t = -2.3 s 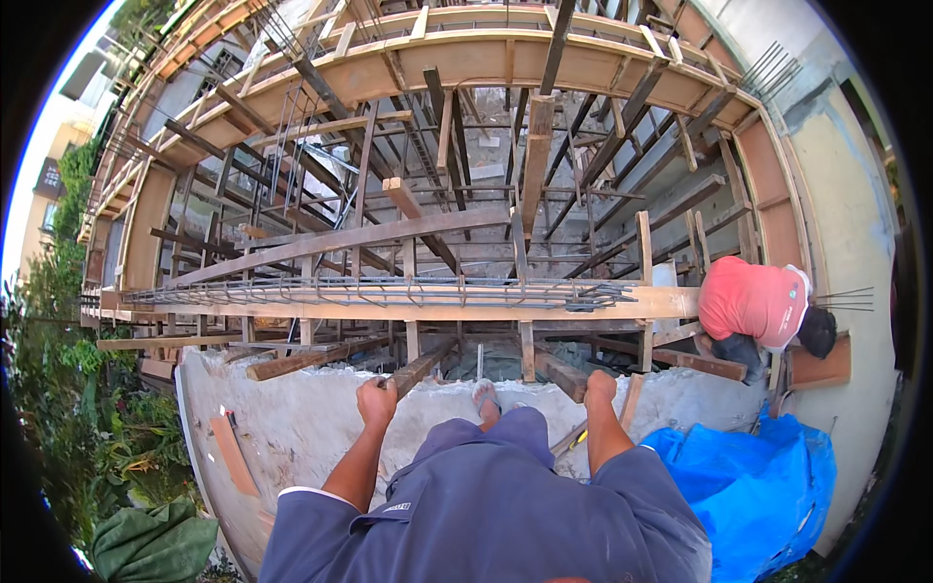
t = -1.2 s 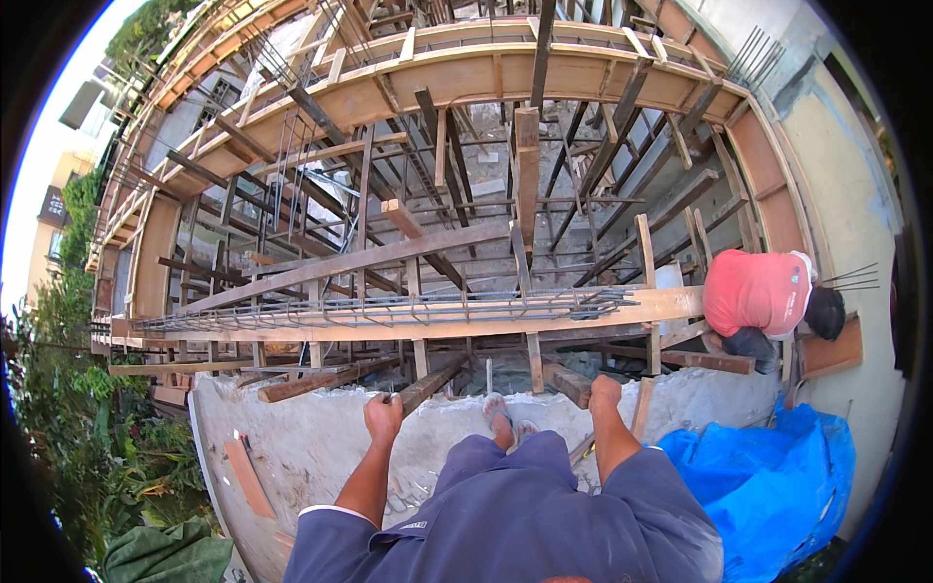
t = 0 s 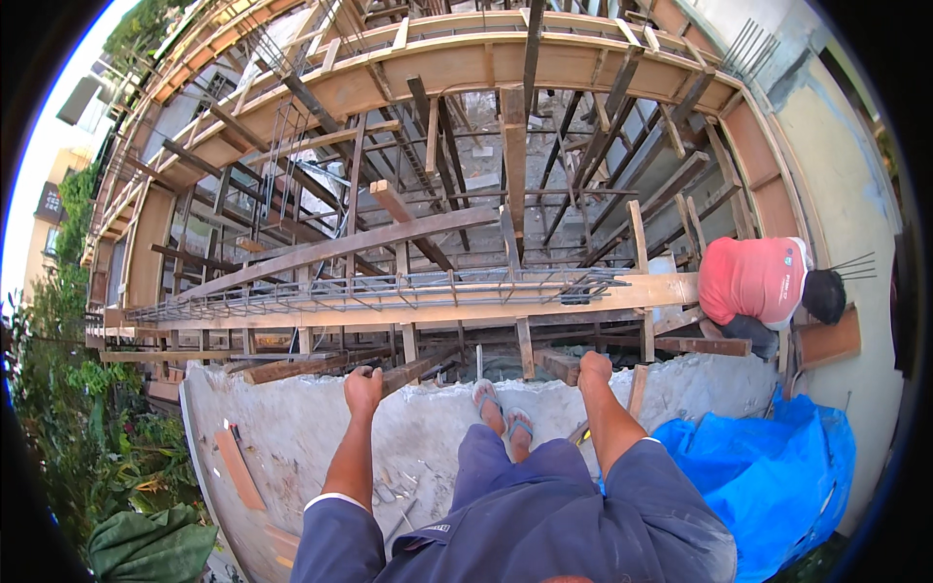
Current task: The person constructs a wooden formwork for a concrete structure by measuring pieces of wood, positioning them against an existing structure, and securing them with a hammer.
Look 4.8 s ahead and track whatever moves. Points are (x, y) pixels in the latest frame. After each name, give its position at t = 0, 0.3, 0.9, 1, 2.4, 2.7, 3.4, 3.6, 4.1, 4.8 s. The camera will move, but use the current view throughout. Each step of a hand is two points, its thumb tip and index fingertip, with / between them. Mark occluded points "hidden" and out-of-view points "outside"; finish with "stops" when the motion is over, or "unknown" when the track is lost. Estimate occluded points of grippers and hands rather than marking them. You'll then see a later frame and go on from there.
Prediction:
right hand: (591, 355)/(587, 361) (595, 347)/(591, 348) (607, 346)/(601, 345) (599, 351)/(592, 348) (602, 353)/(599, 358) (591, 357)/(589, 363) (605, 352)/(600, 349) stops

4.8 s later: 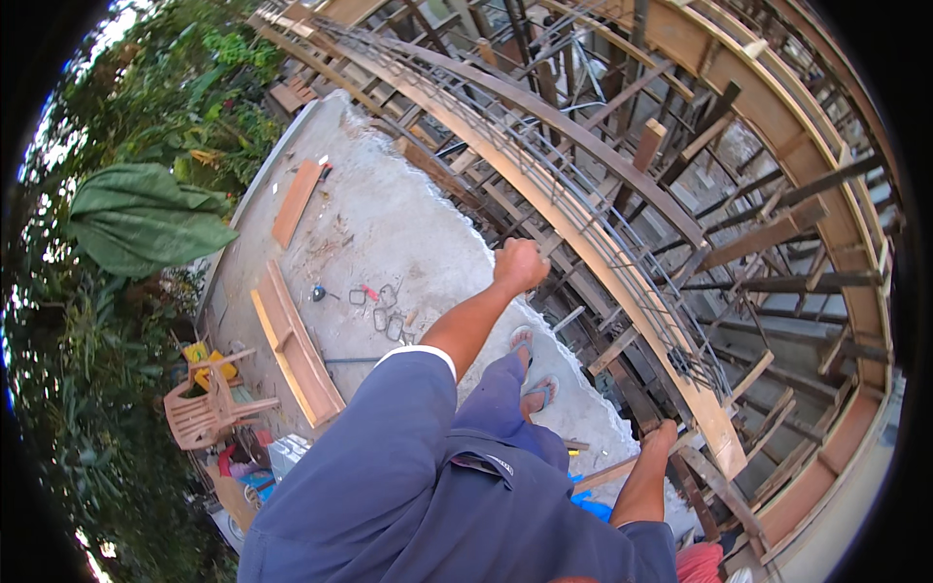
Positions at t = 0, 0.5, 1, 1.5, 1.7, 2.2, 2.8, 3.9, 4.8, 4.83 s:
left hand: (546, 261)/(535, 253) (569, 258)/(554, 244) (473, 292)/(477, 272) (354, 335)/(351, 333) (373, 303)/(374, 302) (340, 194)/(335, 197) (272, 153)/(271, 163) (293, 146)/(296, 160) (286, 135)/(294, 149) (285, 135)/(293, 150)
right hand: (664, 417)/(663, 417) (692, 427)/(679, 423) (599, 337)/(588, 341) (551, 243)/(564, 255) (552, 247)/(564, 263) (526, 237)/(542, 242) (390, 176)/(401, 184) (333, 67)/(342, 71) (272, 29)/(275, 24) (273, 29)/(275, 24)

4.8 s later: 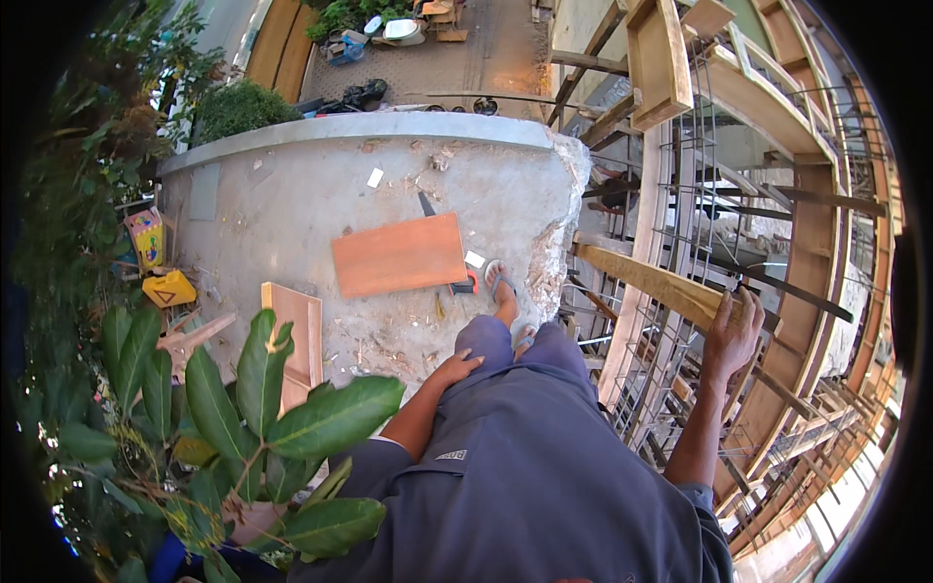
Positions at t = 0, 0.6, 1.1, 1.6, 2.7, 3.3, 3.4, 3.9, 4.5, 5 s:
left hand: (483, 358)/(468, 350) (485, 308)/(473, 308) (495, 231)/(475, 221) (482, 210)/(466, 208) (416, 119)/(408, 108) (360, 293)/(347, 295) (367, 286)/(366, 296) (453, 120)/(451, 126) (413, 126)/(406, 132) (420, 81)/(421, 90)
right hand: (730, 297)/(745, 289) (734, 304)/(752, 293) (734, 310)/(737, 313) (728, 293)/(730, 305) (543, 125)/(553, 132) (580, 66)/(592, 78) (605, 108)/(614, 119) (508, 109)/(514, 116) (484, 36)/(485, 50) (469, 31)/(470, 46)

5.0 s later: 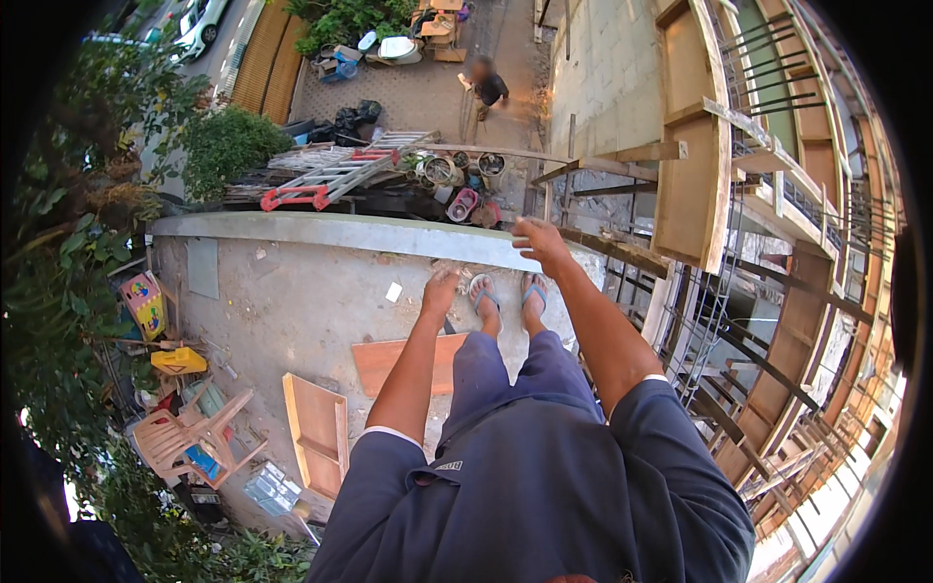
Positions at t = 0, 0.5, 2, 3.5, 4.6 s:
left hand: (457, 269)/(454, 265) (436, 315)/(440, 316) (573, 426)/(565, 423) (362, 407)/(372, 400) (359, 376)/(375, 372)
right hand: (518, 218)/(513, 225) (545, 293)/(548, 297) (534, 285)/(538, 283) (311, 250)/(316, 244) (330, 364)/(322, 360)

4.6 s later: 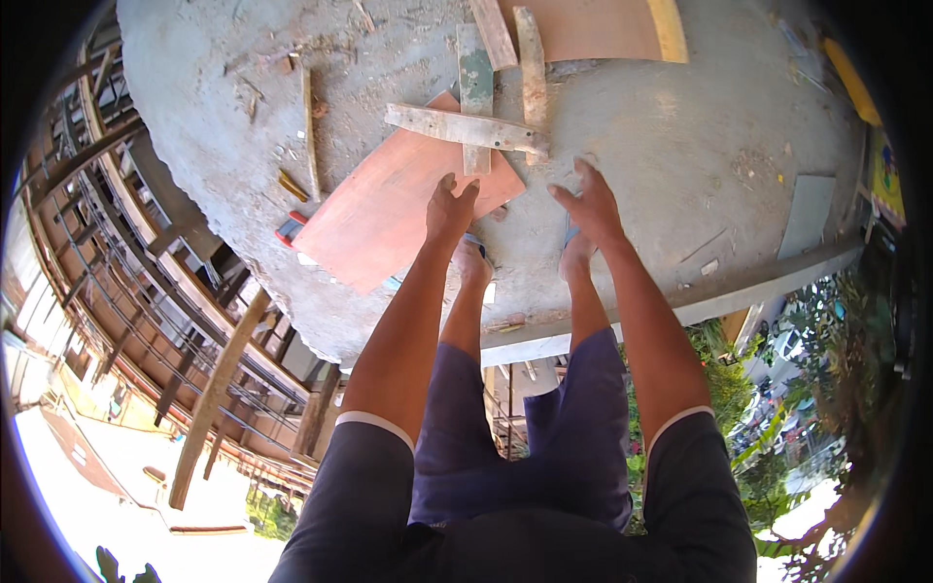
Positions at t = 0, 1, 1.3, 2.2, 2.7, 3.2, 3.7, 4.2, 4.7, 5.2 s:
bundle of short wooden slats: (488, 114) (513, 222) (542, 225) (669, 201) (741, 339) (793, 399) (837, 330) outside (135, 95) (259, 239)
narrow wooden stick: (311, 131) (311, 131) (311, 131) outside (391, 305) (642, 393) hidden hidden hidden hidden
left hand: (476, 182)/(449, 176) (550, 325)/(558, 309) (355, 197)/(337, 195) (447, 456)/(433, 448) (453, 407)/(420, 361) (665, 406)/(651, 413) (714, 347)/(711, 326) (307, 82)/(349, 84) (164, 171)/(196, 174) (296, 345)/(307, 375)
right hand: (554, 191)/(580, 163) (570, 280)/(575, 245) (587, 275)/(600, 251) (692, 289)/(704, 252) (719, 361)/(711, 331) (736, 392)/(740, 354) (736, 390)/(727, 306) (299, 66)/(370, 34) outside outside

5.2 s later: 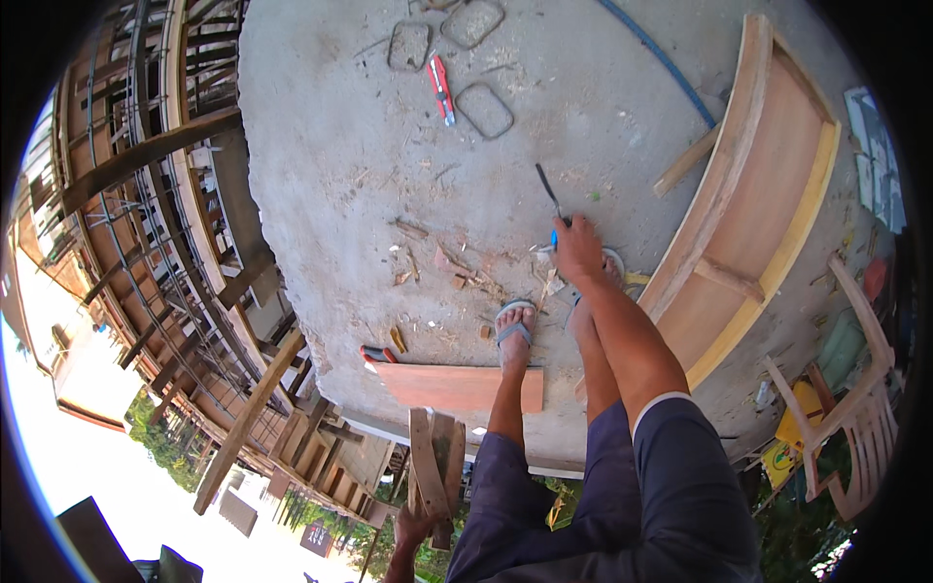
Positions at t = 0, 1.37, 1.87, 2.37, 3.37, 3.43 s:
bundle of short wooden slats: (434, 469) (334, 350) (335, 371) (342, 362) (299, 299) (296, 271)
blue tape measure: (558, 239) (673, 342) (646, 213) (771, 312) outside outside
wooden-handled hammer: (687, 160) (687, 160) (692, 151) (744, 188) (869, 341) hidden
left hand: (443, 516)/(419, 510) (331, 432)/(295, 401) (331, 444)/(300, 424) (339, 437)/(307, 414) (304, 400)/(276, 374) (295, 382)/(271, 358)
right hand: (555, 249)/(557, 223) (669, 288)/(662, 284) (648, 166)/(639, 174) (762, 257)/(746, 258) (839, 463)/(799, 490) (854, 459)/(819, 484)

